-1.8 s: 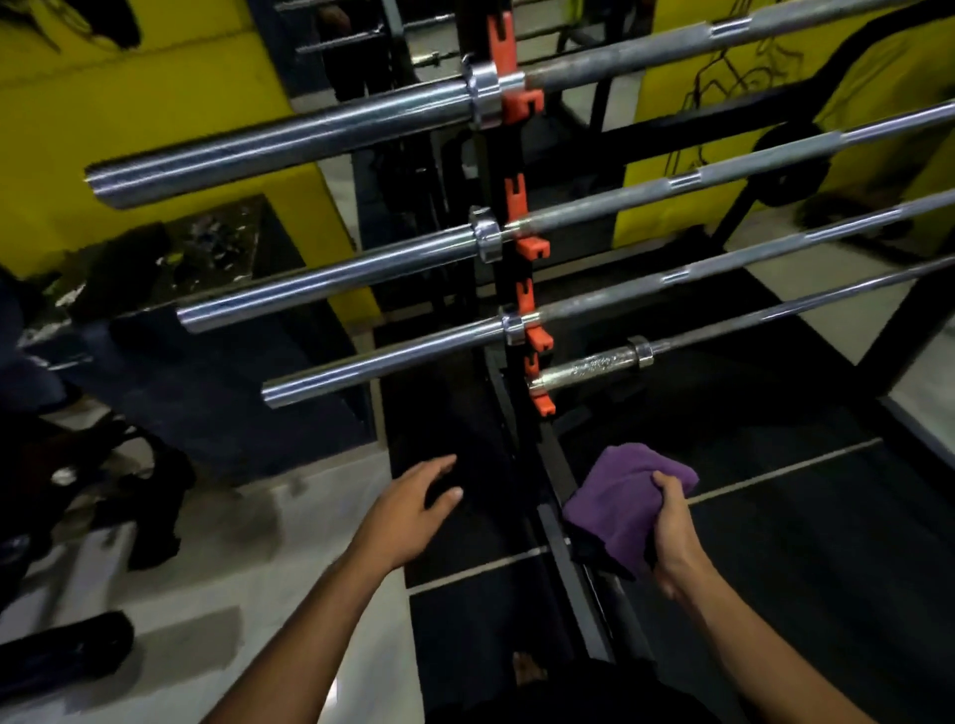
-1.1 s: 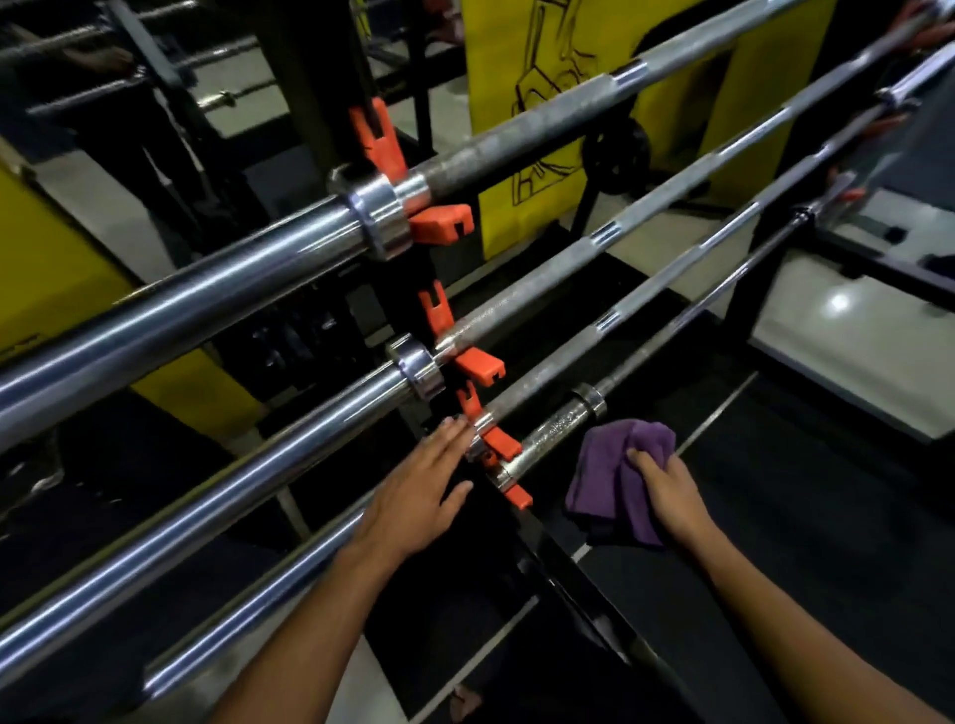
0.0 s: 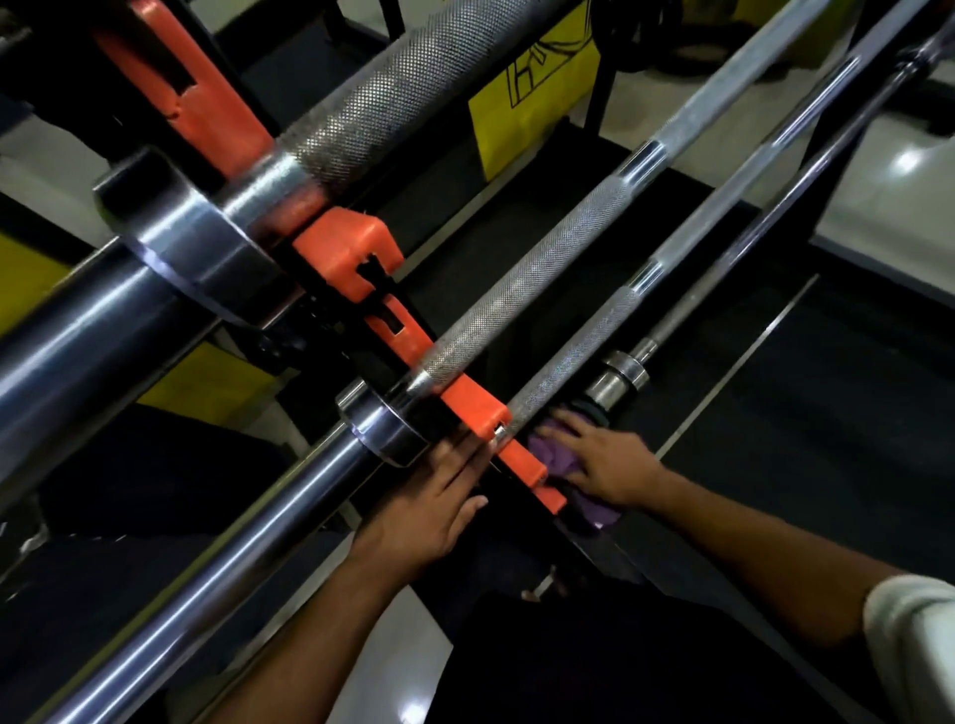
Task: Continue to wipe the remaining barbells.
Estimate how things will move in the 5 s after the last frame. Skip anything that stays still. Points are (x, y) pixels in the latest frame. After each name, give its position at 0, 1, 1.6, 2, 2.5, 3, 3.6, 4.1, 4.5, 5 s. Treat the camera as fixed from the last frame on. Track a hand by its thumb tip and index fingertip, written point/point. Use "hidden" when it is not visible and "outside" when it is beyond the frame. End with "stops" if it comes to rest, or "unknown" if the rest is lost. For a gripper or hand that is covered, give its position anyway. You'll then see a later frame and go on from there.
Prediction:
purple towel: (564, 460) (556, 443) (662, 488) (614, 421) (582, 459) (575, 453) (567, 460) (573, 424) (595, 527) outside
left hand: (481, 493)/(481, 440) (471, 488)/(479, 435) (515, 487)/(528, 432) (566, 413)/(574, 365) (559, 412)/(572, 369) (550, 402)/(574, 361) (554, 401)/(578, 358) (558, 403)/(578, 360) (564, 405)/(578, 372) (649, 644)/(691, 605)
right hand: (561, 463)/(549, 413) (537, 490)/(532, 441) (658, 467)/(640, 470) (646, 394)/(614, 388) (601, 423)/(566, 415) (595, 422)/(560, 413) (592, 432)/(560, 428) (564, 417)/(577, 397) (601, 480)/(589, 481) outside

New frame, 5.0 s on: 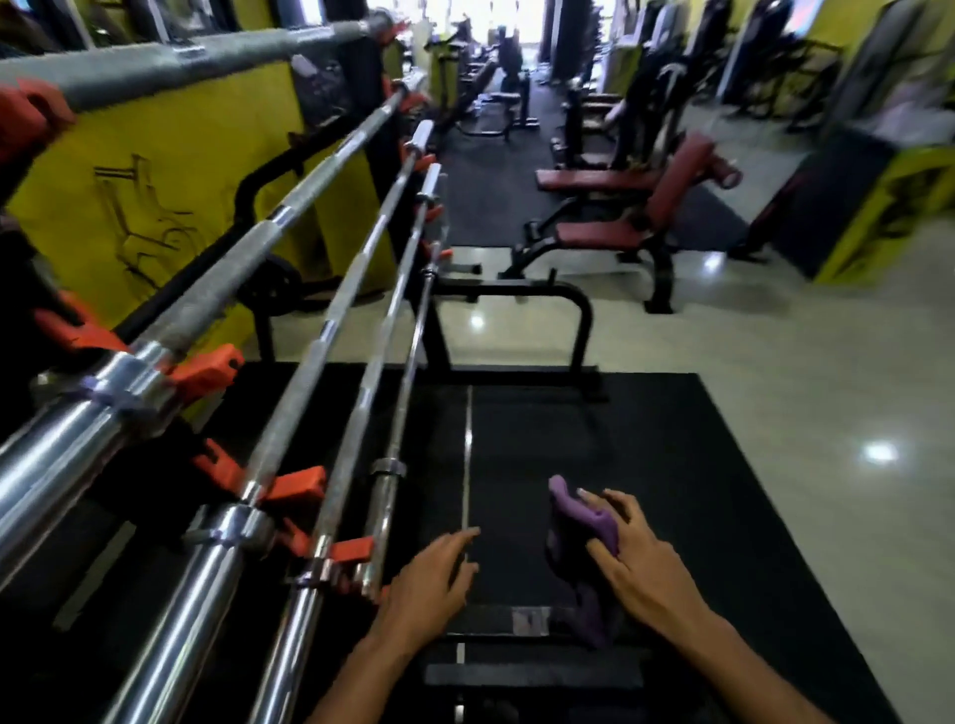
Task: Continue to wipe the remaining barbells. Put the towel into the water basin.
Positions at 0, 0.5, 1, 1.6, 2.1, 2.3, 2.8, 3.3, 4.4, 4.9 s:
purple towel: (579, 555) outside outside outside outside outside outside (951, 256) (932, 158) (954, 134)
left hand: (482, 566)/(485, 529) (676, 686)/(677, 656) (862, 700)/(856, 687) (914, 529)/(906, 524) (916, 403)/(907, 403) (911, 367)/(899, 368) (872, 299)/(860, 297) (872, 243)/(864, 244) (922, 157)/(920, 158) (953, 132)/(954, 126)
right hand: (593, 538)/(583, 500) outside outside outside outside outside outside outside (951, 160)/(952, 157) outside

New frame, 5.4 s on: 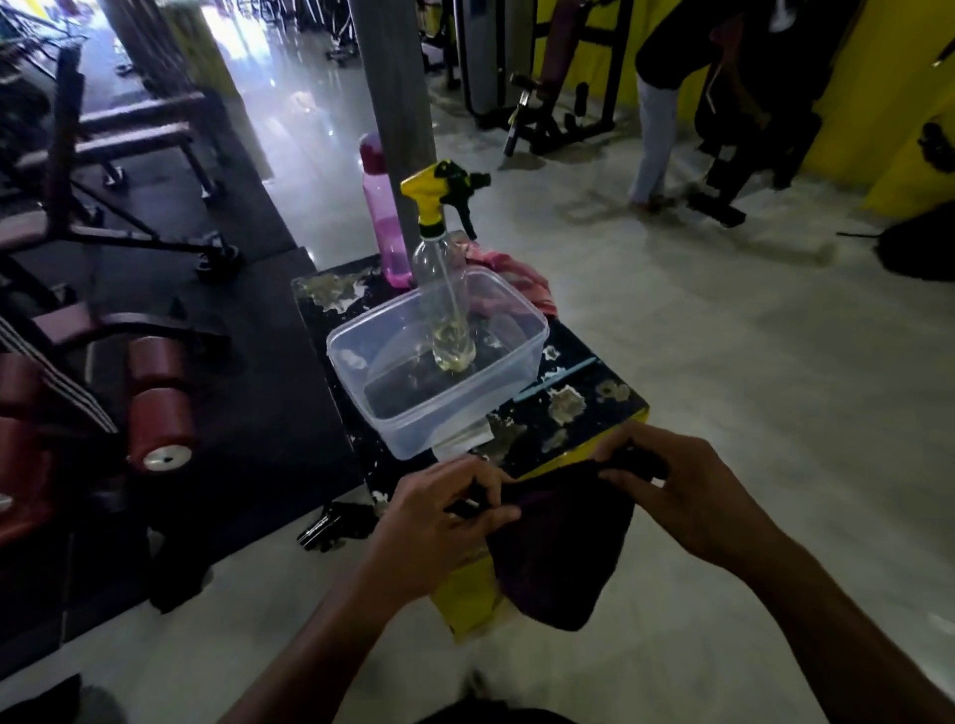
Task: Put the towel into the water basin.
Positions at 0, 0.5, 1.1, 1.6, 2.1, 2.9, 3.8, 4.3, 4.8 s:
purple towel: (561, 537) (506, 446) (478, 472) (460, 460) (426, 374) (386, 341) (405, 377) (424, 394) (421, 390)
left hand: (518, 512)/(498, 500) (473, 402)/(451, 362) (485, 493)/(397, 438) (431, 511)/(415, 446) (421, 353)/(397, 253) (372, 292)/(409, 270) (401, 326)/(397, 290) (405, 396)/(414, 361) (408, 397)/(412, 348)
right hand: (600, 478)/(599, 469) (535, 445)/(519, 436) (543, 497)/(488, 425) (509, 457)/(468, 412) (399, 338)/(400, 285) (441, 353)/(451, 334) (457, 375)/(448, 366) (454, 379)/(437, 378) (458, 387)/(441, 382)

